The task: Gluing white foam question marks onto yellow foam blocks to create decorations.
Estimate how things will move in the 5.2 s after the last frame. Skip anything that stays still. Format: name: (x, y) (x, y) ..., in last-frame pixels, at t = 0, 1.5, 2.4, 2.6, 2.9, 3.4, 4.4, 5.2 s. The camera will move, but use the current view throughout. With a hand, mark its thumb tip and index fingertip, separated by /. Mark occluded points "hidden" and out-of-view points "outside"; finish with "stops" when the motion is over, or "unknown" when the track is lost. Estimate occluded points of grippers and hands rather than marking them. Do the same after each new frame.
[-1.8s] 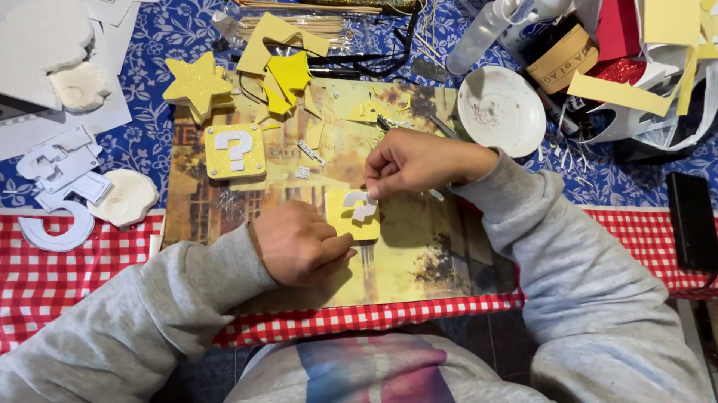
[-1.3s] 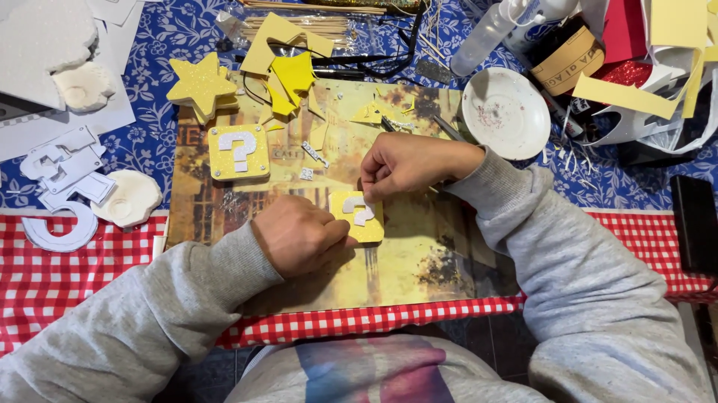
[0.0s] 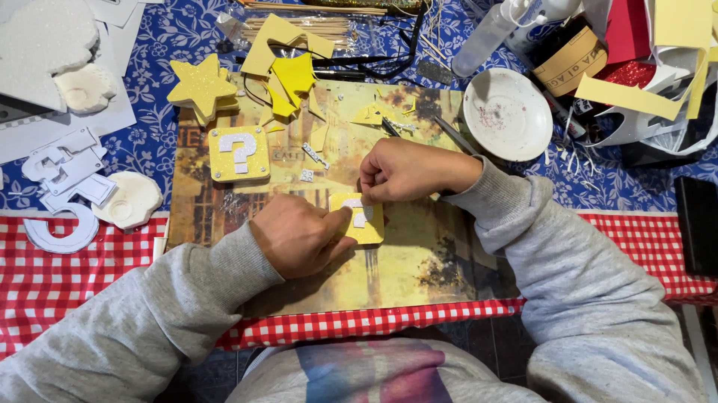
left hand: (352, 243)/(331, 229) (346, 246)/(342, 224) (348, 248)/(350, 222) (349, 248)/(352, 222) (346, 244)/(352, 221) (348, 246)/(345, 226) (321, 205)/(320, 188) (344, 238)/(363, 180)
right hand: (368, 200)/(374, 200) (380, 262)/(362, 227) (382, 234)/(370, 216) (382, 234)/(370, 216) (382, 233)/(370, 215) (388, 245)/(363, 220) (384, 207)/(378, 189) (375, 215)/(373, 192)

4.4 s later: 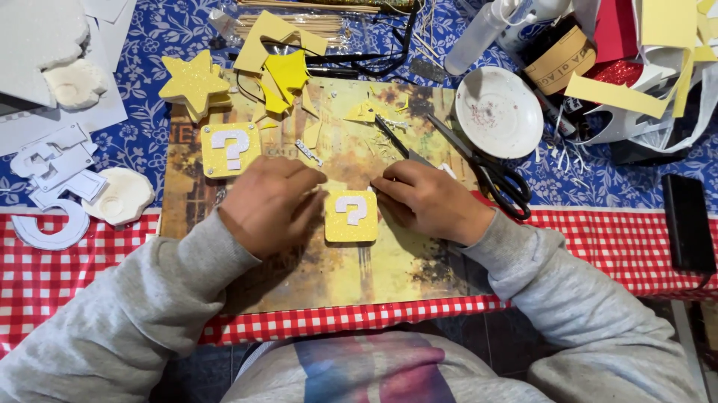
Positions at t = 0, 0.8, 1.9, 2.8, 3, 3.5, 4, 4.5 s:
yellow foam square block: (351, 216) (357, 202) (346, 207) (352, 217) stops
small white foam square dot: hidden hidden (386, 177) (371, 201) (368, 194) (359, 178) (359, 185) (347, 167)
clear plastic glue bottle: (477, 37) (477, 37) (477, 37) (477, 37) (477, 37) (480, 46) (477, 52) (500, 81)
left hand: (316, 201)/(315, 182) (340, 234)/(360, 174) (339, 247)/(328, 235) (355, 202)/(363, 196) (356, 202)/(358, 194) (349, 191)/(352, 177) (348, 189)/(346, 168) (332, 174)/(324, 156)
right hand: (381, 203)/(375, 184) (372, 210)/(370, 188) (392, 177)/(393, 169) (386, 207)/(377, 200) (390, 198)/(393, 182) (464, 59)/(512, 32) (497, 62)/(484, 79) (527, 116)/(533, 81)

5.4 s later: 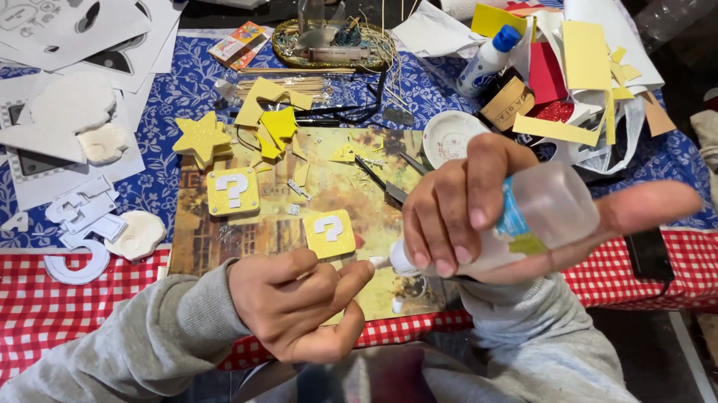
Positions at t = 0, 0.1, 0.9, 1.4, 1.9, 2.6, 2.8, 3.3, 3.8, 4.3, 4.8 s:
small white foam square dot: (378, 262) (376, 260) (375, 259) (375, 256) (374, 254) (374, 253) (374, 255) (368, 247) (368, 249) stops
clear plastic glue bottle: (510, 224) (516, 227) (529, 216) (535, 216) (535, 214) (526, 227) (522, 233) (492, 128) (527, 190) (516, 203) (503, 209)
left hand: (337, 291)/(343, 299) (339, 287)/(339, 301) (339, 289)/(342, 305) (337, 292)/(342, 302) (337, 291)/(339, 299) (337, 289)/(339, 297) (336, 288)/(337, 299) (331, 281)/(333, 293) (332, 272)/(329, 294) (332, 287)/(334, 299) (332, 289)/(336, 299)
right hand: (709, 205)/(486, 221) (710, 209)/(490, 230) outside/(499, 215) outside/(505, 221) outside/(502, 217) outside/(489, 227) (650, 247)/(487, 236) (594, 78)/(486, 74) (513, 261)/(494, 154) (481, 248)/(487, 179) (459, 253)/(475, 193)

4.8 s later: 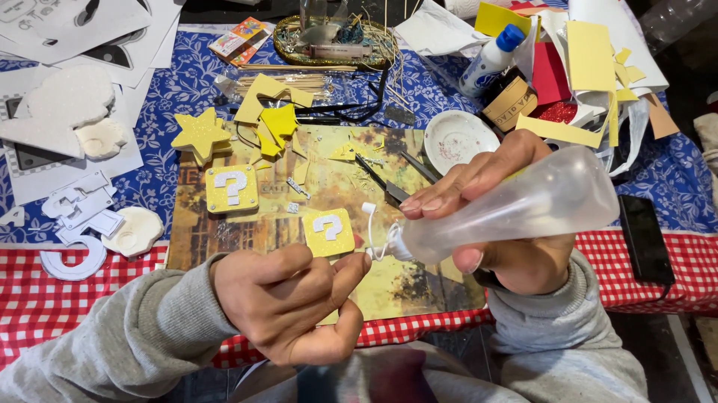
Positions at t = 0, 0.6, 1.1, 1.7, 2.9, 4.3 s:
small white foam square dot: (372, 253) (371, 254) (372, 253) (366, 254) (363, 254) (336, 195)
clear plastic glue bottle: (507, 210) (501, 214) (497, 201) (505, 231) (497, 309) hidden
left hand: (333, 289)/(337, 300) (336, 286)/(336, 297) (332, 287)/(331, 298) (329, 290)/(323, 299) (329, 289)/(322, 299) (320, 195)/(281, 186)
right hand: (463, 254)/(479, 194) (451, 253)/(472, 186) (460, 240)/(473, 182) (492, 261)/(496, 205) (470, 331)/(512, 272) (430, 88)/(436, 89)

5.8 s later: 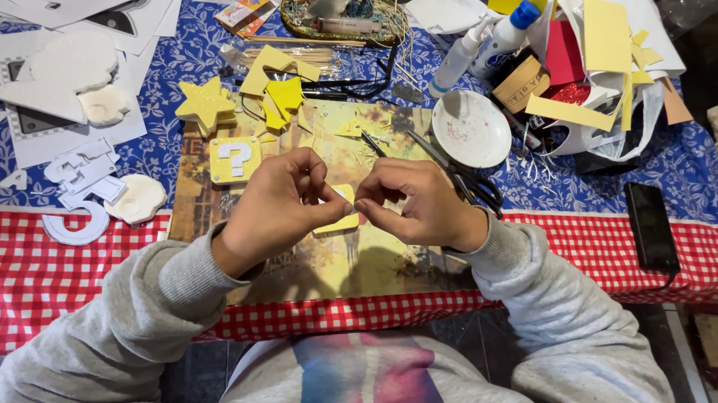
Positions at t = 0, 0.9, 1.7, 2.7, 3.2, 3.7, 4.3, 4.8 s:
small white foam square dot: (353, 207) (339, 221) stops
left hand: (343, 206)/(319, 192) (327, 238)/(323, 176) (328, 243)/(325, 201) (329, 247)/(337, 229) (332, 247)/(318, 216) (329, 238)/(322, 197) (328, 244)/(326, 228) (328, 241)/(324, 229)
right hand: (362, 207)/(364, 201) (345, 217)/(347, 217) (348, 211)/(353, 212) (362, 215)/(349, 207) (364, 210)/(355, 202) (360, 230)/(344, 223) (363, 215)/(353, 216) (354, 225)/(346, 220)

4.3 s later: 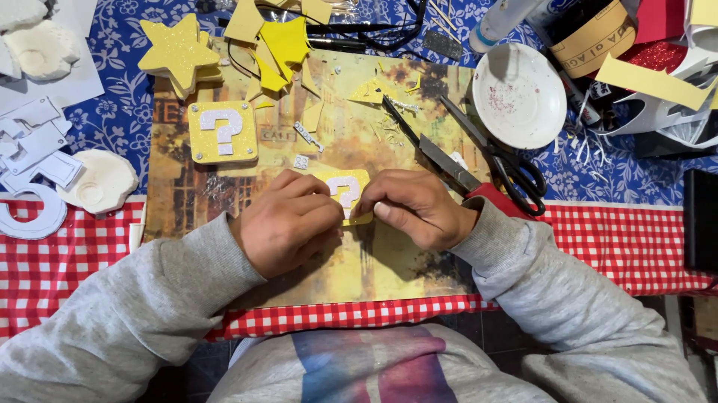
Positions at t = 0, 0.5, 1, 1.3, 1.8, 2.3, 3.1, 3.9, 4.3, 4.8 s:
left hand: (335, 239)/(334, 224) (335, 235)/(331, 223) (336, 236)/(329, 226) (336, 233)/(330, 224) (343, 238)/(335, 172) (338, 233)/(332, 175) (338, 235)/(336, 170) (336, 239)/(332, 160) (277, 176)/(281, 161) (283, 161)/(281, 159)
right hand: (378, 211)/(366, 210) (366, 220)/(357, 214) (366, 219)/(357, 215) (366, 220)/(357, 214) (373, 220)/(358, 215) (374, 214)/(362, 211) (380, 200)/(384, 191) (387, 170)/(383, 165) (391, 160)/(389, 155) (425, 128)/(422, 124)

